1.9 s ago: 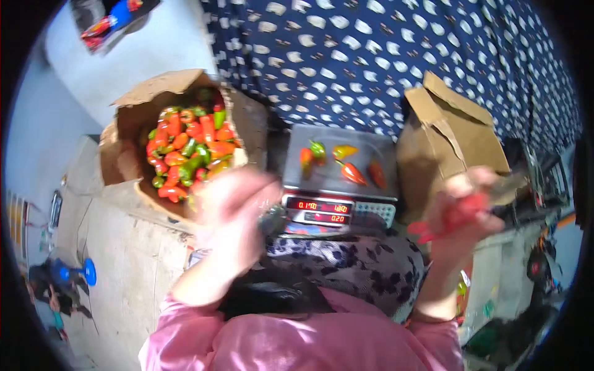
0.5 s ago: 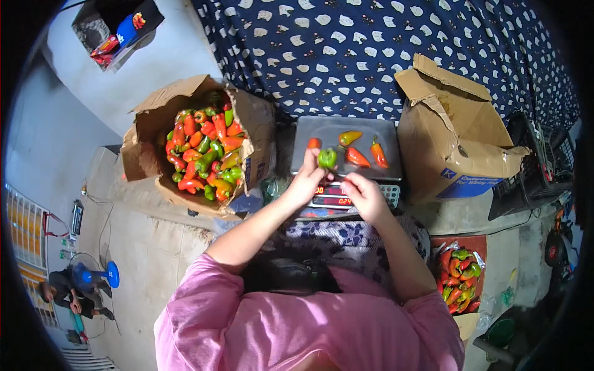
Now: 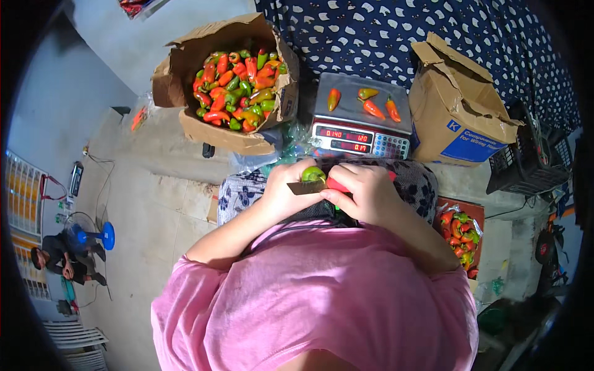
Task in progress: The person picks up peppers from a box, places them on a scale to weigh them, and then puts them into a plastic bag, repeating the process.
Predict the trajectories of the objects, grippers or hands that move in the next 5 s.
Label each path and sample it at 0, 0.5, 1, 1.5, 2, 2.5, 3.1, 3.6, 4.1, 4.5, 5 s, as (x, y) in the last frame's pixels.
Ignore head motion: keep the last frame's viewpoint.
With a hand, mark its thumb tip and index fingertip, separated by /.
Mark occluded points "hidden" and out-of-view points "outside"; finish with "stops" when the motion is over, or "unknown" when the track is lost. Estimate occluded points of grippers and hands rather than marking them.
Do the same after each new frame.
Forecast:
red-handled knife: (327, 185) (371, 162) (399, 146) (398, 147) (340, 156) (377, 150) (403, 147) (407, 144) (383, 144) (358, 165) hidden
green pepper: (313, 175) (307, 155) (345, 116) (351, 102) stops
red pepper: (333, 98) (333, 98) (333, 98) (329, 97) (319, 146) (324, 194) (330, 100) (342, 100) stops
red pepper: (373, 109) (373, 109) (373, 109) (373, 109) (373, 109) (373, 109) (373, 109) (368, 107) (351, 137) (338, 161) (347, 165)
left hand: (329, 192)/(315, 176) (322, 167)/(306, 152) (353, 124)/(334, 117) (331, 105)/(321, 97) (332, 160)/(323, 151) (343, 198)/(333, 186) (333, 108)/(321, 100) (377, 124)/(372, 114) (346, 152)/(352, 136) (351, 174)/(344, 156) (356, 180)/(355, 159)
right hand: (324, 196)/(338, 184) (426, 119)/(420, 131) (398, 134)/(390, 144) (402, 140)/(394, 147) (335, 164)/(341, 158) (413, 114)/(409, 113) (401, 147)/(406, 149) (404, 145)/(408, 148) (383, 148)/(386, 149) (359, 175)/(360, 166) (359, 176)/(358, 165)

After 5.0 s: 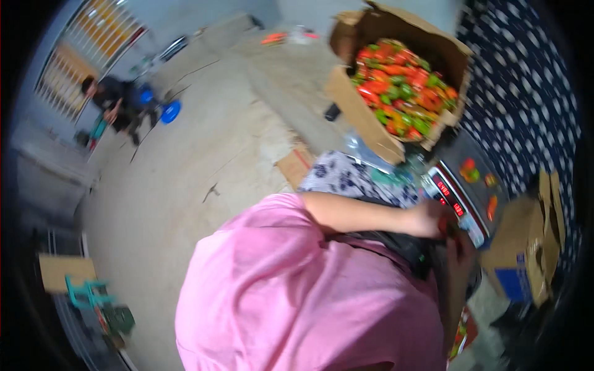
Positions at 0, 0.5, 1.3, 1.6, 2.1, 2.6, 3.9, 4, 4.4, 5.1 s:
red-handled knife: hidden hidden hidden hidden (490, 209) hidden (498, 192) (497, 190) (493, 187) (493, 210)
red pepper: (444, 224) (446, 222) (446, 214) (443, 204) (451, 199) (443, 219) (461, 153) stops
long orange-green pepper: (492, 208) (492, 208) (492, 208) (492, 208) (492, 208) (492, 208) (455, 165) (451, 170) (448, 190) (427, 209)
left hand: (440, 240)/(451, 223) (442, 241)/(450, 222) (442, 229)/(447, 213) (442, 221)/(447, 208) (450, 213)/(452, 201) (442, 222)/(448, 215) (464, 179)/(468, 170) (462, 185)/(462, 175) (458, 202)/(458, 191) (438, 216)/(438, 200)
right hand: (448, 240)/(452, 230) (450, 237)/(453, 239) (448, 228)/(453, 220) (451, 218)/(453, 221) (452, 218)/(459, 210) (489, 206)/(486, 207) (470, 196)/(474, 190) (471, 197)/(473, 191) (463, 199)/(466, 199) (499, 208)/(495, 212)

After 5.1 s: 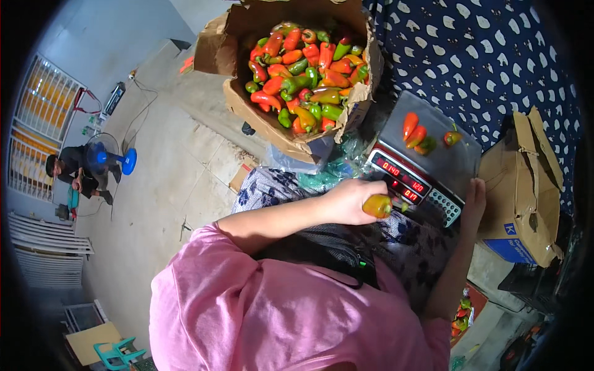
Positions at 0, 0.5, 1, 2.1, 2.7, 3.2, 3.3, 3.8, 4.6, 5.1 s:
red-handled knife: (452, 198) (465, 202) (468, 252) (384, 203) stops
long orange-green pepper: (377, 206) (382, 188) (326, 189) hidden (377, 209) (378, 212) (379, 213) (394, 226) (413, 216) (421, 239)
clear plastic bag: hidden hidden hidden hidden hidden (327, 155) (327, 157) (325, 161) (420, 182) (411, 209)
left hand: (383, 219)/(380, 201) (386, 205)/(384, 176) (329, 203)/(322, 189) (364, 218)/(365, 208) (295, 169)/(299, 156) (332, 188)/(337, 166) (328, 190)/(331, 172) (332, 188)/(325, 180) (371, 197)/(363, 189) (358, 213)/(349, 201)
right hand: (474, 180)/(471, 183) (464, 209)/(465, 202) (466, 262)/(463, 260) (362, 219)/(364, 202) (392, 205)/(384, 201) (391, 207)/(382, 204) (392, 207)/(382, 204) (392, 209)/(388, 215) (413, 186)/(398, 195) (432, 226)/(417, 207)

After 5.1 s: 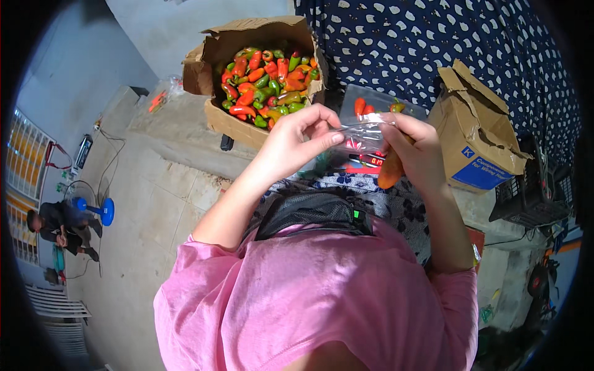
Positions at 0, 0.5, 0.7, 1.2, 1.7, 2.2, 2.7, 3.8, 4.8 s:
green pepper: (377, 118) (377, 118) (377, 118) (377, 118) (377, 118) (377, 118) (377, 118) (388, 132) (358, 152)
red pepper: (369, 110) (369, 110) (369, 110) (369, 110) (369, 110) (369, 110) (369, 110) (383, 114) hidden
long orange-green pepper: (392, 169) (407, 166) (404, 168) (369, 211) (393, 184) (372, 187) (346, 150) (344, 161) hidden
clear plastic bag: (369, 128) (376, 131) (380, 127) (368, 162) (354, 147) (375, 150) (353, 141) (358, 159) (361, 158)
left hand: (337, 141)/(329, 135) (338, 149)/(331, 147) (343, 145)/(331, 146) (357, 190)/(342, 192) (327, 145)/(325, 120) (350, 181)/(362, 151) (319, 165)/(348, 141) (334, 168)/(348, 143) (336, 181)/(354, 150)
right hand: (385, 127)/(372, 124) (399, 128)/(391, 131) (396, 131)/(391, 136) (347, 182)/(343, 183) (390, 160)/(387, 170) (363, 166)/(349, 170) (358, 183)/(361, 143) (376, 148)/(372, 116) (403, 101)/(403, 97)

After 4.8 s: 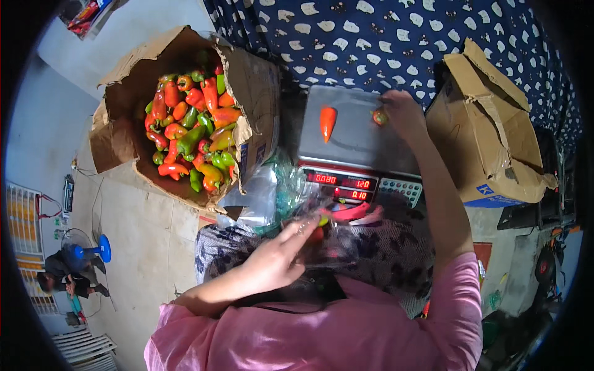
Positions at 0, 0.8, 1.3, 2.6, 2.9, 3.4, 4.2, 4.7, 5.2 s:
green pepper: (321, 221) (318, 218) (310, 217) (309, 321) (314, 357) (342, 336) (362, 317) (348, 277) (360, 301)
yellow-green pepper: (380, 117) (383, 119) (311, 119) (311, 330) (293, 353) (315, 316) (335, 275) (313, 213) (309, 278)
clear plastic bag: (325, 232) (319, 227) (316, 227) (299, 279) (300, 316) (379, 356) (360, 287) (347, 232) (340, 274)
left hand: (295, 262)/(314, 220) (294, 257)/(314, 213) (291, 246)/(303, 198) (292, 215)/(316, 58) (348, 311)/(367, 254) outside (331, 298)/(323, 270) (319, 253)/(299, 216) (336, 275)/(349, 245)
right hand: (387, 104)/(387, 98) (389, 128)/(379, 111) (306, 137)/(304, 122) (422, 185)/(433, 99) unknown

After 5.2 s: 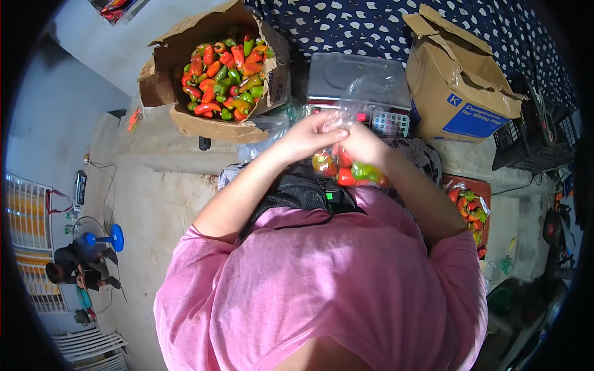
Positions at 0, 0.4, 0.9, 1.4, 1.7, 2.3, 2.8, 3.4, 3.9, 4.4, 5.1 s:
green pepper: (368, 173) (364, 198) (382, 176) (365, 181) (374, 166) hidden hidden hidden hidden hidden hidden
yellow-green pepper: (323, 163) hidden hidden hidden hidden hidden (356, 71) (358, 78) (355, 82) (352, 85) (350, 74)
clear plastic bag: (348, 156) (368, 162) (378, 164) (363, 175) (371, 149) (358, 70) (369, 76) (371, 82) (366, 77) (371, 88) (371, 82)
left hand: (343, 136)/(350, 125) (365, 128)/(375, 142) (393, 116)/(398, 55) (393, 147)/(393, 143) (362, 98)/(360, 90) (350, 62)/(343, 63) (351, 106)/(351, 101) (352, 109)/(354, 99) (365, 103)/(362, 104) (381, 122)/(379, 118) (389, 116)/(388, 112)
right hand: (324, 134)/(318, 131) (335, 190)/(327, 173) (366, 134)/(353, 134) (356, 143)/(352, 130) (360, 132)/(357, 125) (366, 80)/(362, 51) (351, 118)/(351, 115) (383, 107)/(383, 108) (363, 100)/(359, 99) (355, 94)/(359, 82) (352, 83)/(353, 77)

